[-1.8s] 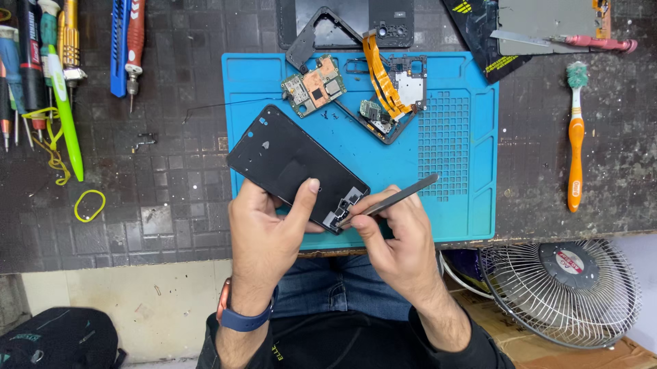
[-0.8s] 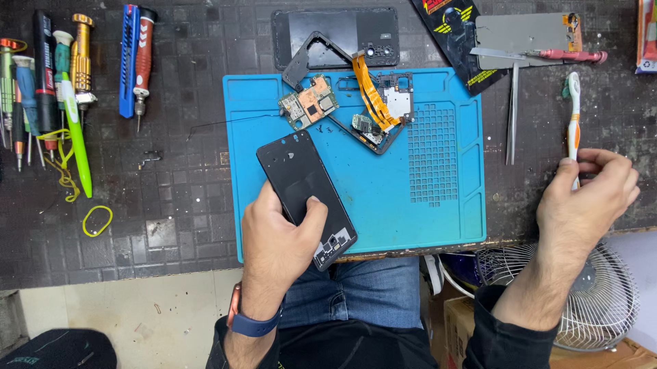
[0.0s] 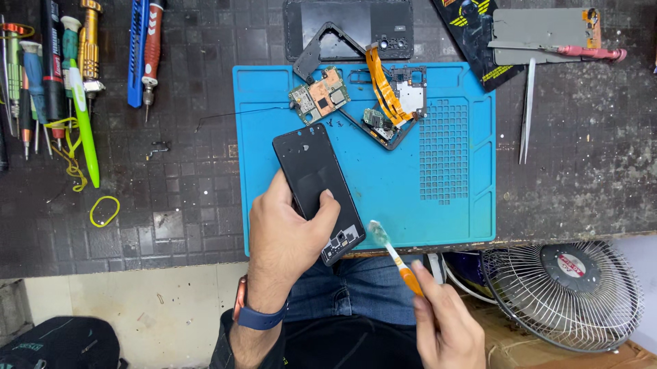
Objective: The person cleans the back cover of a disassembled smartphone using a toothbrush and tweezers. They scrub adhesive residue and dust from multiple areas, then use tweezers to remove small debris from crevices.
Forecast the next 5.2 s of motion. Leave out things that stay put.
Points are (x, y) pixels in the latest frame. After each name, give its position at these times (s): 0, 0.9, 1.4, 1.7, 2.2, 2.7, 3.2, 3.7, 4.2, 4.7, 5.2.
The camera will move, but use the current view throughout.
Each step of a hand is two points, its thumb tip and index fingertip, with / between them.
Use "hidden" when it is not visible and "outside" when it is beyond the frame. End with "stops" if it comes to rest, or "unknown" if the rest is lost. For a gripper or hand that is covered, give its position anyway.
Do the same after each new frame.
orange and white toothbrush: (410, 279) (428, 239) (378, 218) (390, 251) (356, 172) (420, 273) (401, 279) (376, 304) (387, 289) (377, 292) (373, 295)
left hand: (326, 192)/(317, 177) (325, 194)/(314, 174) (323, 191)/(314, 177) (323, 191)/(314, 177) (325, 193)/(316, 178) (323, 192)/(316, 177) (325, 194)/(315, 179) (330, 193)/(319, 179) (341, 189)/(321, 184) (352, 188)/(330, 180) (348, 184)/(322, 186)
right hand: (418, 296)/(421, 263) (429, 257)/(438, 233) (390, 235)/(374, 209) (406, 278)/(387, 240) (371, 206)/(355, 167) (436, 298)/(425, 267) (417, 306)/(405, 284) (375, 309)/(373, 294) (380, 299)/(382, 285) (376, 298)/(373, 289) (377, 303)/(375, 286)

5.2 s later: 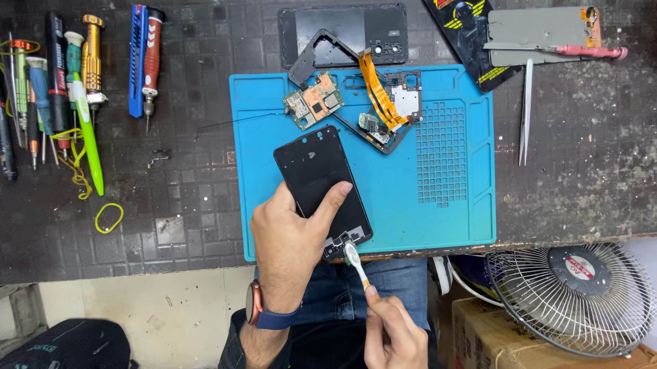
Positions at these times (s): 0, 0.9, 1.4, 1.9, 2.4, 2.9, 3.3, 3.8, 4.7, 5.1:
black phone frame with silver patches: (322, 193) (324, 193) (322, 193) (322, 192) (319, 195) (295, 244) (306, 252) (309, 231) (308, 225) (307, 224)
orange and white toothbrush: (373, 297) (371, 298) (392, 290) (362, 304) (410, 296) (418, 296) (432, 281) (447, 259) (434, 262) (430, 252)
left hand: (345, 187)/(321, 189) (345, 186)/(323, 188) (344, 184)/(322, 188) (345, 183)/(325, 183) (331, 189)/(317, 186) (318, 229)/(304, 201) (364, 263)/(310, 211) (359, 243)/(306, 193) (355, 238)/(306, 190) (353, 238)/(306, 190)
right hand: (379, 306)/(376, 289) (380, 306)/(374, 289) (390, 306)/(388, 284) (364, 312)/(359, 297) (404, 300)/(418, 282) (408, 296)/(421, 273) (425, 287)/(427, 247) (424, 253)/(407, 215) (401, 245)/(378, 200) (398, 234)/(374, 193)

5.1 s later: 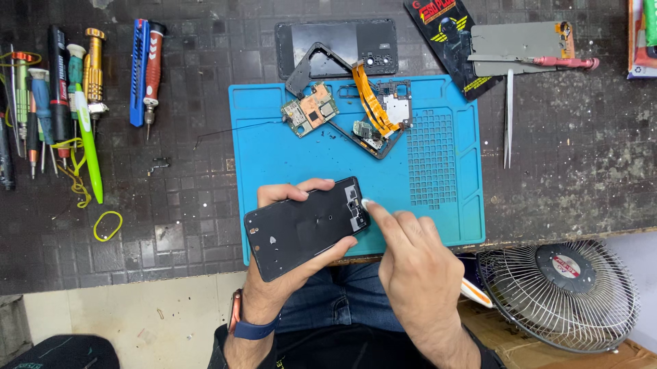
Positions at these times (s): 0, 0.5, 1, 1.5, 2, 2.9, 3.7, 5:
black phone frame with silver patches: (307, 229) (308, 226) (306, 227) (307, 228) (304, 230) (294, 219) (309, 193) (308, 192)
orange and white toothbrush: (426, 252) (424, 251) (416, 238) (425, 274) (423, 269) (435, 246) (440, 256) (424, 244)
left hand: (352, 241)/(306, 195) (353, 239)/(306, 194) (354, 240)/(306, 193) (354, 240)/(306, 194) (352, 240)/(302, 196) (316, 231)/(313, 188) (332, 199)/(327, 200) (331, 197)/(327, 201)
right hand: (395, 236)/(371, 197) (395, 235)/(372, 198) (386, 224)/(367, 184) (394, 258)/(376, 213) (393, 254)/(375, 210) (409, 231)/(404, 197) (396, 241)/(379, 210) (383, 233)/(369, 203)

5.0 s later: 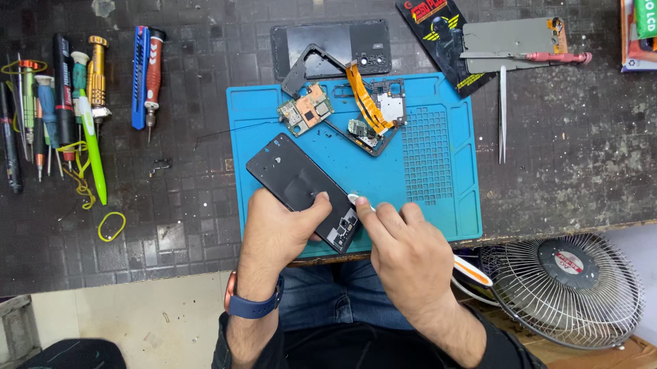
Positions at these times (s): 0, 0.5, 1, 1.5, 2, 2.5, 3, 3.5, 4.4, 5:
orange and white toothbrush: (420, 239) (429, 253) (427, 248) (434, 257) (420, 241) (424, 245) (431, 253) (425, 240) (429, 252) (420, 236)
right hand: (379, 230)/(364, 201) (389, 240)/(372, 208) (390, 238)/(374, 216) (390, 244)/(374, 210) (381, 230)/(364, 203) (396, 237)/(379, 210) (389, 240)/(373, 214) (389, 237)/(372, 211) (387, 238)/(371, 211) (380, 229)/(364, 203)

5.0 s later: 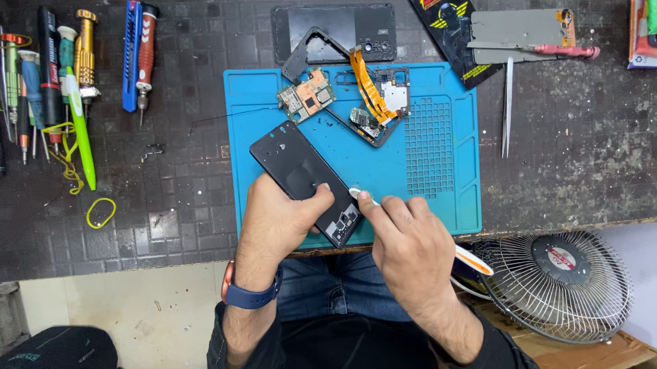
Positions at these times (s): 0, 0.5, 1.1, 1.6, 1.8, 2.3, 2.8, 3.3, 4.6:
black phone frame with silver patches: (308, 183) (305, 182) (306, 185) (307, 184) (307, 184) (306, 184) (309, 184) (308, 185) (364, 264)
orange and white toothbrush: (421, 231) (426, 251) (415, 238) (427, 249) (459, 258) (424, 237) (434, 250) (424, 235) (470, 295)
left hand: (328, 189)/(326, 190) (327, 187)/(323, 192) (328, 187)/(322, 192) (328, 187)/(323, 189) (328, 192)/(323, 190) (329, 192)/(324, 188) (331, 191)/(324, 190) (330, 192)/(325, 190) (249, 285)/(313, 236)
right hand: (381, 223)/(365, 195) (382, 226)/(366, 195) (377, 223)/(359, 193) (388, 238)/(374, 207) (432, 235)/(425, 216) (392, 228)/(388, 190) (401, 237)/(389, 215) (390, 217)/(387, 200) (449, 280)/(435, 270)

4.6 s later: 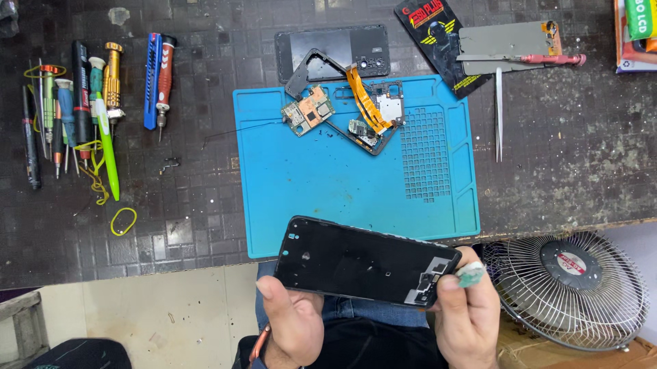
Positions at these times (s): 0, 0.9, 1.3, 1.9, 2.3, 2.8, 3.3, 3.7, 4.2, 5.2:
black phone frame with silver patches: (366, 262) (330, 212) (328, 205) stops
orange and white toothbrush: (469, 292) (414, 247) (415, 268) (396, 241) (409, 243) (409, 248) (411, 252) (411, 244) (385, 199) (424, 289)
left hand: (257, 280)/(318, 238) (334, 199)/(327, 196) (327, 189)/(322, 203) (328, 188)/(323, 201) (329, 188)/(325, 199) (331, 190)/(328, 196) (331, 190)/(330, 191) (333, 192)/(330, 191) (336, 201)/(332, 193) (337, 198)/(332, 195)
right hand: (448, 278)/(435, 269) (400, 247)/(402, 204) (393, 268)/(382, 236) (379, 237)/(361, 199) (389, 241)/(379, 209) (383, 237)/(372, 208) (385, 241)/(373, 211) (390, 237)/(381, 212) (355, 189)/(361, 180) (412, 291)/(392, 253)

